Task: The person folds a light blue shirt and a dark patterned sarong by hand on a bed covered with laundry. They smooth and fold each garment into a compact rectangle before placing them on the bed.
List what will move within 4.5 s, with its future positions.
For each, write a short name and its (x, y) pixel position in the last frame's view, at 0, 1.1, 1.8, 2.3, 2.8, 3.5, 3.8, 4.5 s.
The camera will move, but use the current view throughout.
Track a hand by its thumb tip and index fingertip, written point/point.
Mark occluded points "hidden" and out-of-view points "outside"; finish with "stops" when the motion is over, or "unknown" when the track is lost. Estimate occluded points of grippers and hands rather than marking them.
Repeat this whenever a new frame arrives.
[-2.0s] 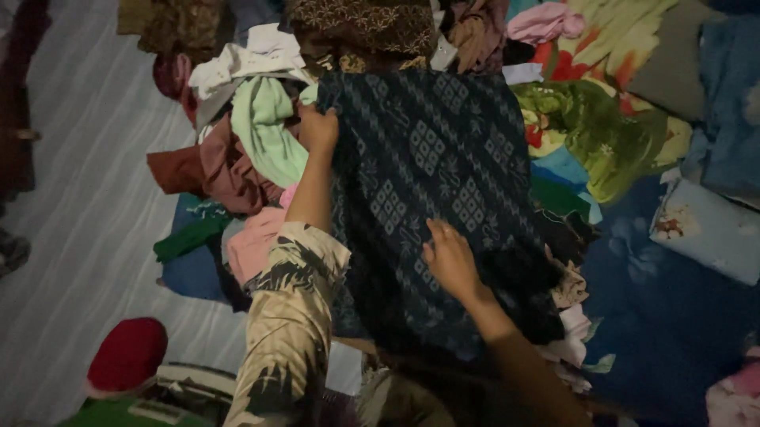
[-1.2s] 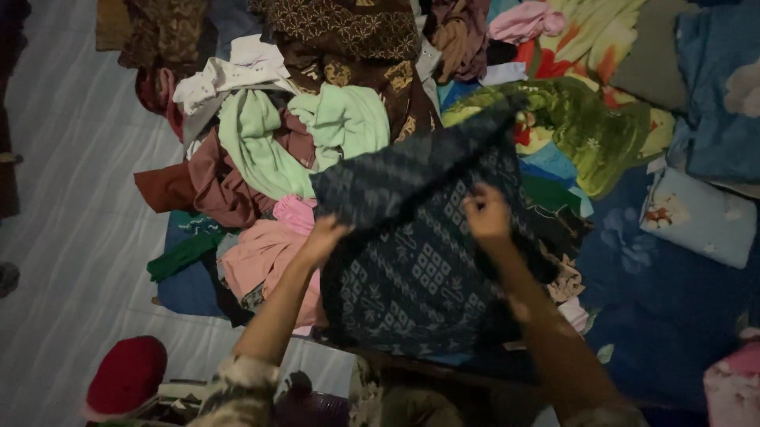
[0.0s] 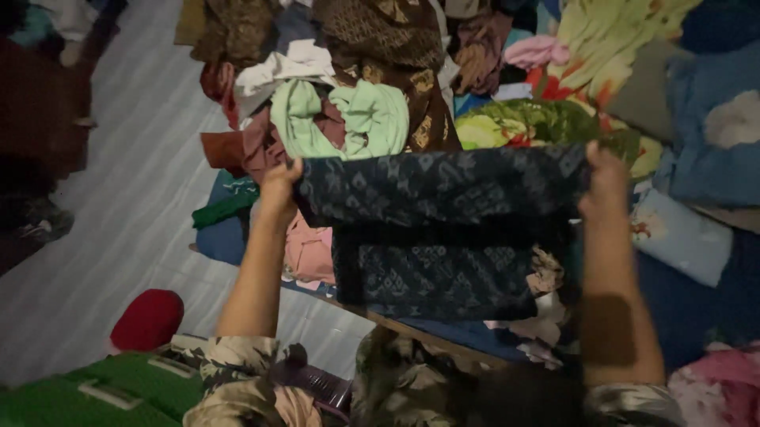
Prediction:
dark patterned sarong: (439, 219) (465, 184) (469, 199) (495, 197) (584, 68) (449, 230) (450, 239) (457, 200)
left hand: (300, 161)/(306, 162) (173, 142)/(225, 140) (254, 188)/(261, 157) (318, 130)/(311, 97) outside (352, 296)/(353, 280) (359, 318)/(353, 272) (366, 207)/(370, 209)
right hand: (587, 144)/(589, 139) outside outside/(754, 123) outside unknown

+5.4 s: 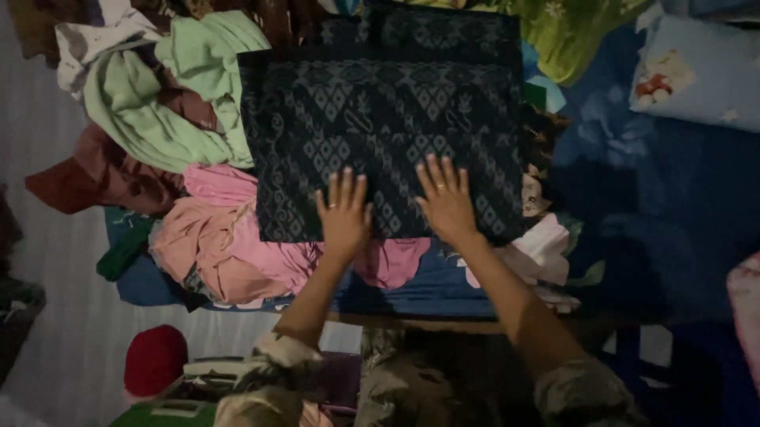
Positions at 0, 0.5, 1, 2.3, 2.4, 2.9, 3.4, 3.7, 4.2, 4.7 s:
dark patterned sarong: (386, 136) (386, 136) (386, 136) (435, 206) (436, 215) (425, 179) (417, 161) stops
left hand: (360, 201)/(350, 176) (318, 226)/(293, 199) (313, 232)/(298, 204) (357, 311)/(355, 305) (350, 311)/(347, 305) (311, 183)/(304, 178) (296, 143)/(294, 137) (327, 158)/(292, 141) (318, 210)/(292, 200) (402, 226)/(396, 198)
right hand: (424, 196)/(433, 161) (460, 227)/(473, 183) (483, 223)/(466, 194) (579, 233)/(555, 230) (589, 221)/(573, 215) (522, 131)/(525, 123) (525, 121)/(534, 109) (520, 148)/(527, 131) (470, 180)/(478, 141) (442, 224)/(442, 224)

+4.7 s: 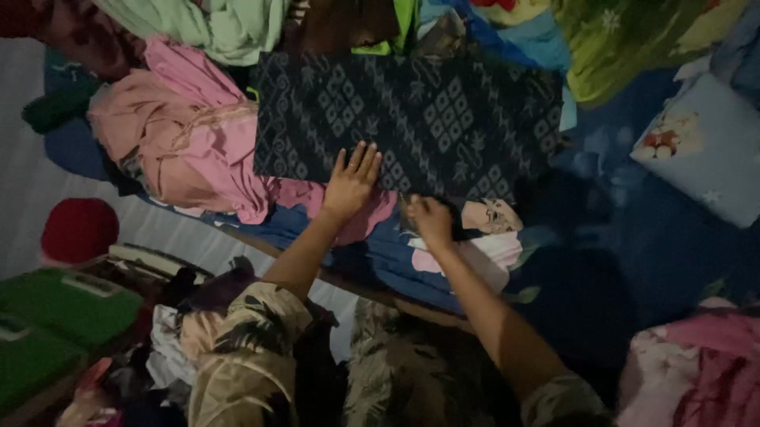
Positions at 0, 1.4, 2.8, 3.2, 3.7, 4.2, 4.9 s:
dark patterned sarong: (406, 125) (455, 137) (417, 181) (417, 181) (426, 180) (423, 179) (431, 126)
left hand: (373, 186)/(377, 155) (297, 95)/(374, 94) (350, 230)/(360, 203) (339, 245)/(374, 198) (419, 104)/(410, 106) (382, 97)/(382, 92) (364, 134)/(372, 139)
right hand: (413, 198)/(414, 199) (561, 137)/(531, 138) (482, 239)/(464, 215) (480, 228)/(450, 208) (479, 234)/(450, 215) (478, 236)/(447, 213) (494, 133)/(492, 143)

